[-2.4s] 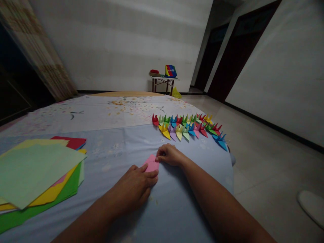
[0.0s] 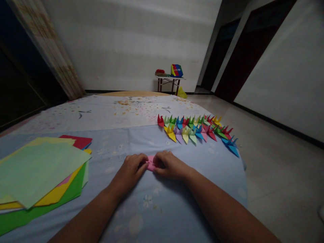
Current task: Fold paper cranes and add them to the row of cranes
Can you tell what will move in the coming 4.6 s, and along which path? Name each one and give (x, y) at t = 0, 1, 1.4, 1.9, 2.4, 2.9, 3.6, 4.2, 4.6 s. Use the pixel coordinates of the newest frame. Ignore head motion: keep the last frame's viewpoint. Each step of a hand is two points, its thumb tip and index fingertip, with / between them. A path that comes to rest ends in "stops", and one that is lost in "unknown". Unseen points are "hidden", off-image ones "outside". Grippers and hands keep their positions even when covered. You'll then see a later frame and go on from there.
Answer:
left hand: (148, 165)/(148, 165) (151, 183)/(157, 174) (154, 187)/(159, 174) (154, 189)/(160, 176) (154, 189)/(161, 176) (155, 189)/(161, 175) (154, 191)/(161, 174) (155, 199)/(161, 177) (154, 200)/(162, 178)
right hand: (153, 171)/(155, 167) (159, 166)/(154, 166) (159, 167)/(154, 166) (159, 167)/(154, 166) (159, 168)/(153, 166) (159, 168)/(153, 166) (158, 168)/(152, 167) (152, 171)/(153, 165) (155, 167)/(152, 161)

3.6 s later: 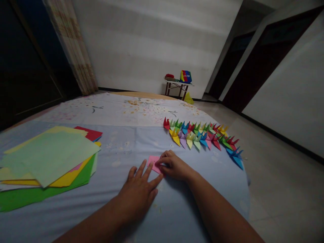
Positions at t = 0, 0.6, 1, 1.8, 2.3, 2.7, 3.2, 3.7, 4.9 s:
left hand: (156, 190)/(164, 175) (156, 197)/(163, 177) (155, 198)/(164, 179) (157, 184)/(158, 169) (156, 189)/(161, 171) (155, 187)/(162, 172) (155, 169)/(154, 163) (157, 161)/(157, 160) (156, 162)/(157, 158)
right hand: (161, 169)/(155, 166) (155, 170)/(156, 165) (158, 167)/(156, 161) (160, 164)/(159, 161) (160, 163)/(160, 158) (160, 163)/(160, 158) (160, 165)/(159, 158) (159, 160)/(159, 153) (158, 161)/(159, 160)

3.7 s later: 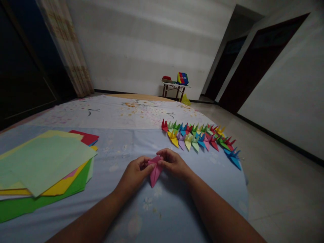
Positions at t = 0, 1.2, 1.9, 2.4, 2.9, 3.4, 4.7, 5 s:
right hand: (158, 163)/(158, 155) (157, 165)/(158, 163) (159, 163)/(159, 162) (160, 164)/(160, 164) (160, 161)/(158, 158) (160, 163)/(159, 161) (157, 162)/(157, 164) (155, 163)/(155, 165)

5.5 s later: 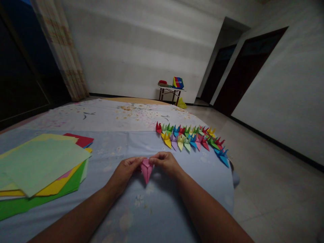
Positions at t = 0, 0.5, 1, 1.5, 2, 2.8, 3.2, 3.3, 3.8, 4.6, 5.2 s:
left hand: (145, 159)/(150, 162) (145, 160)/(146, 162) (143, 155)/(148, 161) (147, 160)/(148, 164) (149, 161)/(148, 165) (150, 163)/(149, 166) (150, 163)/(150, 168) (150, 163)/(150, 169) (150, 164)/(150, 168) (147, 158)/(148, 165) (149, 162)/(149, 161)

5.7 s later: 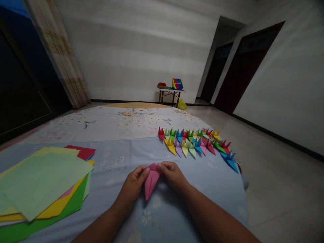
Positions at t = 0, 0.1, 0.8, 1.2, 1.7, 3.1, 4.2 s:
pink origami paper: (151, 180) (149, 180) (152, 177) (152, 176) (147, 171) (140, 168) (144, 165)
left hand: (152, 169)/(155, 171) (149, 167)/(153, 170) (155, 178)/(152, 175) (152, 170)/(156, 166) (147, 164)/(148, 163) (140, 160)/(141, 161) (140, 154)/(149, 158)
right hand: (157, 166)/(157, 174) (155, 165)/(155, 174) (155, 163)/(156, 170) (159, 163)/(158, 169) (170, 161)/(168, 162) (150, 172)/(145, 165) (150, 168)/(153, 168)

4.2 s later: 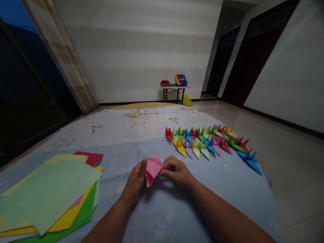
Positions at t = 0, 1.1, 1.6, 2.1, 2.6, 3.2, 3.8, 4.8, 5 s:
pink origami paper: (152, 170) (158, 170) (157, 172) (160, 173) (160, 177) (159, 174) (161, 173) (155, 173) (156, 174)
left hand: (147, 159)/(158, 162) (158, 168)/(157, 162) (159, 166)/(158, 165) (159, 168)/(159, 168) (162, 171)/(163, 166) (159, 171)/(160, 163) (160, 169)/(160, 163) (164, 171)/(161, 167) (163, 173)/(161, 167)
right hand: (160, 173)/(163, 173) (167, 159)/(167, 164) (164, 168)/(164, 165) (164, 165)/(164, 166) (164, 163)/(162, 166) (165, 166)/(166, 168) (166, 165)/(165, 165) (165, 165)/(163, 163) (163, 165)/(162, 162)

